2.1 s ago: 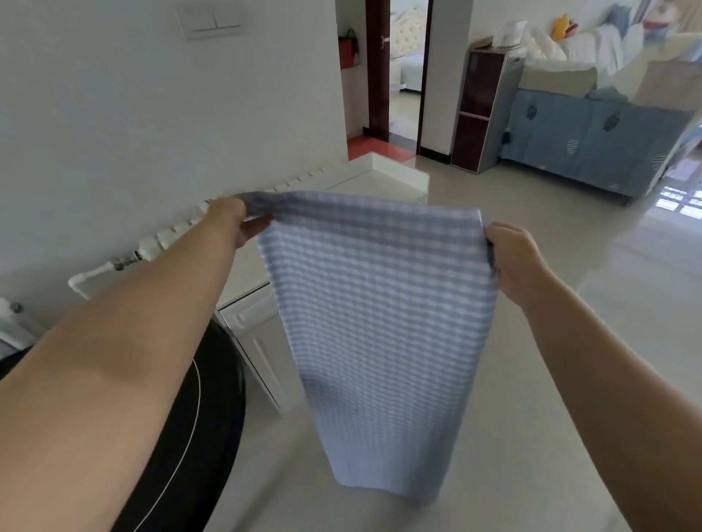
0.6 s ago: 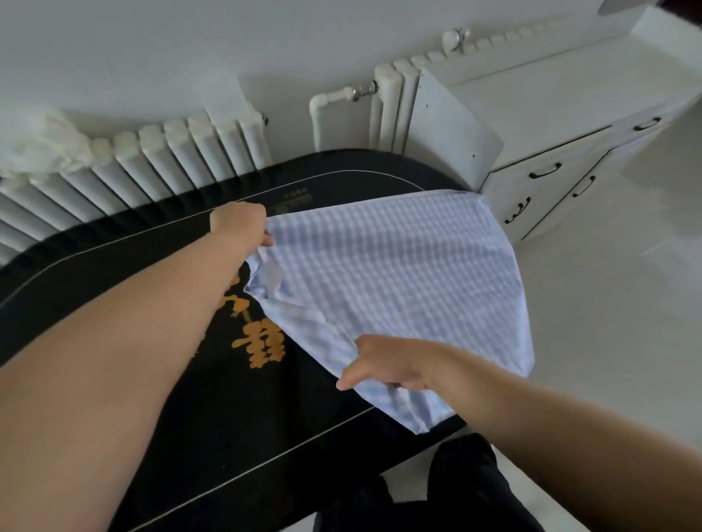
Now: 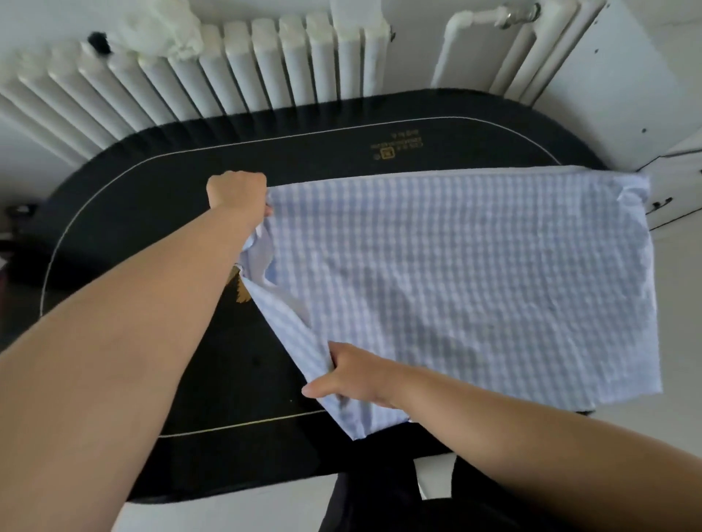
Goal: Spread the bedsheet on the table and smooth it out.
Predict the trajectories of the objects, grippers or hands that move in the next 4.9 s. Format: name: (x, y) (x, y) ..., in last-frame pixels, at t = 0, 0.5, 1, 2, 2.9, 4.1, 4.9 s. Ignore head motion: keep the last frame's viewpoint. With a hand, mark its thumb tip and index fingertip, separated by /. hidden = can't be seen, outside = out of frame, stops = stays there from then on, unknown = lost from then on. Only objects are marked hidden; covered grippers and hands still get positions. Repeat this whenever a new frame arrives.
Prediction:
blue and white checkered bedsheet: (472, 285) (443, 278) (427, 282) (339, 306) (375, 311) (518, 285) (535, 318)
left hand: (263, 208)/(250, 207) (192, 220)/(201, 182) (221, 288)/(178, 301) (212, 302)/(174, 280) (487, 321)/(481, 278) (588, 338)/(547, 272) (568, 240)/(548, 201)
right hand: (302, 392)/(300, 365) (243, 378)/(252, 328) (345, 353)/(323, 315) (343, 353)/(336, 304) (583, 331)/(600, 303) (683, 352)/(673, 348) outside

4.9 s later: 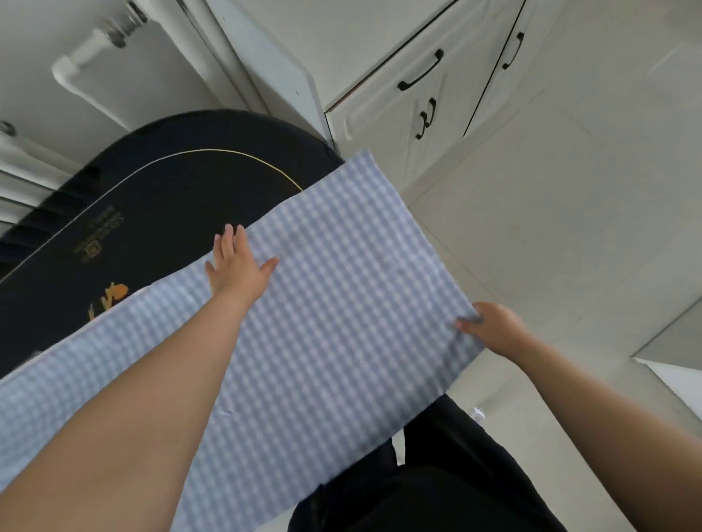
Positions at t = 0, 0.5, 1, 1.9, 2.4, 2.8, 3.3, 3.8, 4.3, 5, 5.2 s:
blue and white checkered bedsheet: (241, 378) (229, 367) (136, 378) (131, 406) (148, 407) (140, 394) (150, 386) (227, 400) (168, 400) (153, 390) (146, 387)
left hand: (275, 255)/(237, 226) (284, 225)/(270, 211) (282, 267)/(289, 264) (297, 274)/(265, 229) (269, 273)/(241, 255) (256, 276)/(221, 259) (258, 274)/(234, 252) (240, 242)/(238, 255) (295, 290)/(260, 254) (297, 284)/(274, 241) (288, 271)/(270, 243)
right hand: (451, 317)/(464, 328) (364, 207)/(388, 180) (360, 198)/(358, 192) (363, 233)/(370, 235) (351, 154)/(382, 170) (341, 149)/(360, 162) (362, 203)/(372, 203) (421, 179)/(420, 182) (406, 249)/(413, 244) (409, 234)/(398, 195) (389, 173)/(399, 188)

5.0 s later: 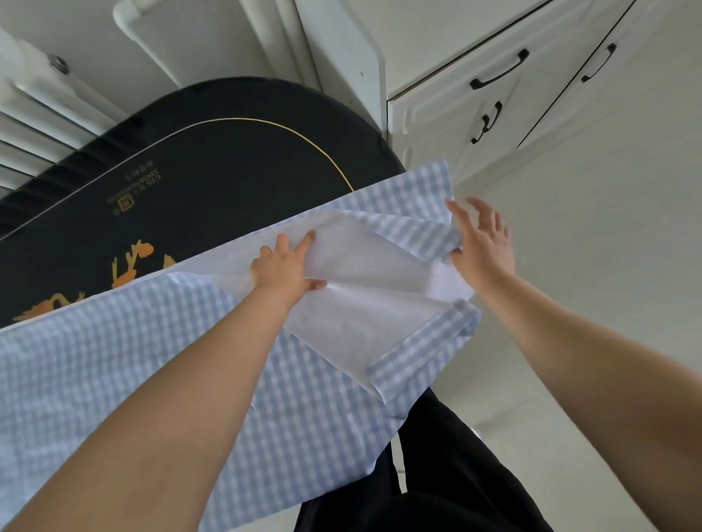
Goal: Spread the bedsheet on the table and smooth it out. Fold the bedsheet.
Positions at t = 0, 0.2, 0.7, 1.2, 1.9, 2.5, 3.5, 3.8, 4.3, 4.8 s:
blue and white checkered bedsheet: (165, 362) (158, 358) (177, 382) (235, 394) (255, 371) (260, 358) (220, 343) (158, 385) (86, 420) (73, 423)
left hand: (324, 278)/(308, 229) (318, 263)/(304, 230) (276, 328)/(290, 281) (294, 285)/(284, 266) (290, 227)/(282, 225) (302, 201)/(294, 209) (419, 332)/(413, 283) (367, 295)/(394, 296) (185, 355)/(188, 348) (187, 430)/(183, 433)
right hand: (453, 248)/(450, 204) (446, 179)/(453, 198) (441, 275)/(444, 282) (418, 342)/(425, 316) (454, 237)/(461, 253) (463, 225)/(473, 219) (485, 295)/(467, 280) (410, 316)/(387, 309) (307, 357)/(301, 329) (270, 394)/(278, 352)

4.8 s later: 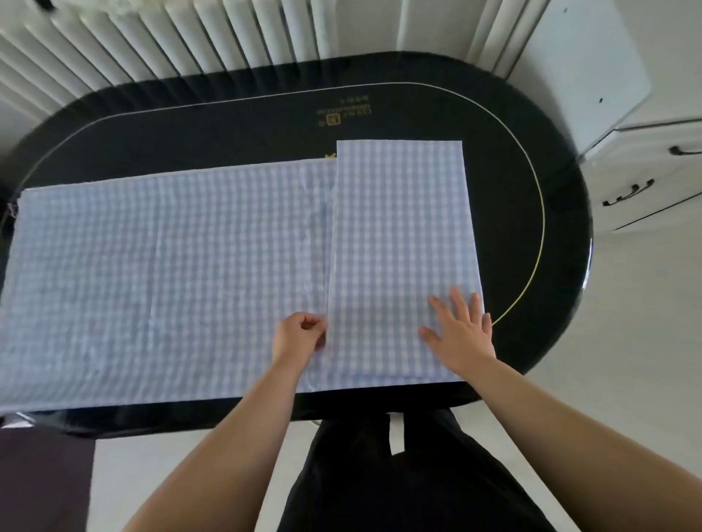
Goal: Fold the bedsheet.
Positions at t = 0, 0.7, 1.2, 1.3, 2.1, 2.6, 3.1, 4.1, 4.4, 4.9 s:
blue and white checkered bedsheet: (247, 274) (247, 280) (246, 282) (243, 283) (242, 287) (248, 273) (219, 292) (215, 299) stops
left hand: (327, 326)/(323, 327) (329, 332)/(329, 345) (357, 293)/(378, 251) (320, 302)/(336, 252) (294, 294)/(278, 306) (226, 235)/(218, 243) (61, 311)/(61, 310) (77, 337)/(29, 365) (79, 336)/(46, 362) (74, 336)/(49, 357)
right hand: (422, 324)/(434, 293) (430, 320)/(440, 294) (437, 314)/(440, 292) (437, 305)/(436, 284) (449, 254)/(458, 261) (392, 254)/(399, 219) (297, 289)/(296, 259) (282, 323)/(278, 288) (220, 366)/(192, 330) (240, 424)/(219, 408)

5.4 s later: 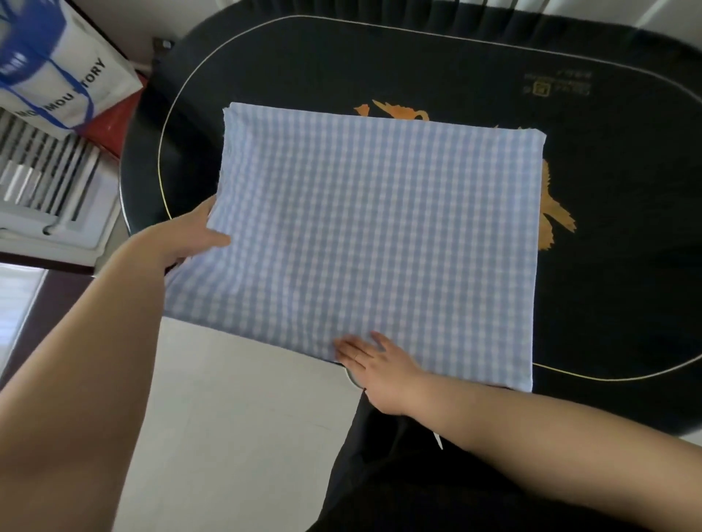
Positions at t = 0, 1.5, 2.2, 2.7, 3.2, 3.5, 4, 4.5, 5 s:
blue and white checkered bedsheet: (367, 241) (461, 254) (463, 248) (460, 245) (460, 250) (463, 248) (458, 245) (463, 246) (463, 239)
left hand: (238, 242)/(240, 200) (424, 285)/(409, 251) (480, 383)/(485, 336) (488, 378)/(494, 333) (478, 385)/(493, 352) (480, 385)/(498, 348) (495, 395)/(494, 343) (510, 399)/(499, 330) (361, 312)/(392, 284)
right hand: (364, 379)/(336, 347) (519, 337)/(525, 340) (537, 328)/(554, 353) (534, 363)/(545, 348) (527, 362)/(538, 366) (532, 333)/(539, 338) (562, 337)/(552, 325) (543, 337)/(512, 315) (539, 336)/(522, 313)

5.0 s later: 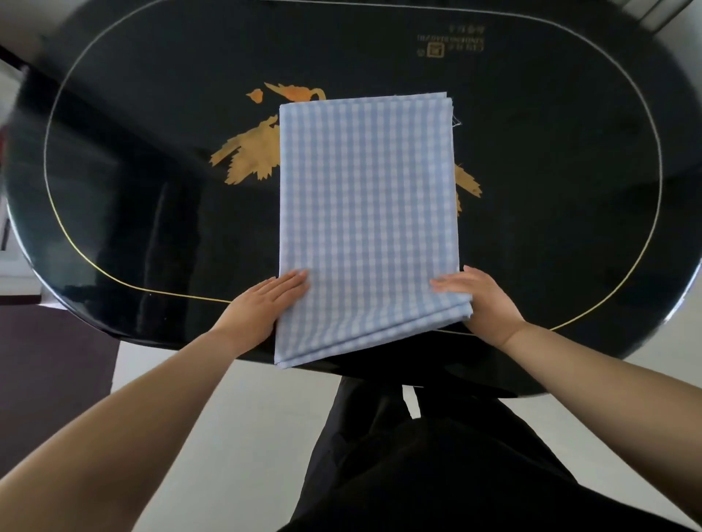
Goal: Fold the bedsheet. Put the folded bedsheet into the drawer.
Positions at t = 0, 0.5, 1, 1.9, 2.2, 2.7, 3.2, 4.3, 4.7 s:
blue and white checkered bedsheet: (369, 219) (366, 201) (369, 209) (370, 208) (370, 208) (379, 226) (377, 226) (487, 311) (693, 327)
left hand: (280, 308)/(304, 276) (293, 267)/(288, 285) (286, 259)/(282, 279) (326, 256)/(330, 220) (311, 232)/(321, 226) (293, 241)/(293, 231) (292, 211)/(286, 224) (497, 300)/(478, 251) (668, 312)/(655, 289)
right hand: (454, 305)/(435, 285) (447, 241)/(447, 262) (452, 239)/(456, 277) (422, 301)/(422, 238) (445, 291)/(444, 266) (461, 210)/(460, 228) (453, 226)/(471, 214) (561, 279)/(574, 302) outside

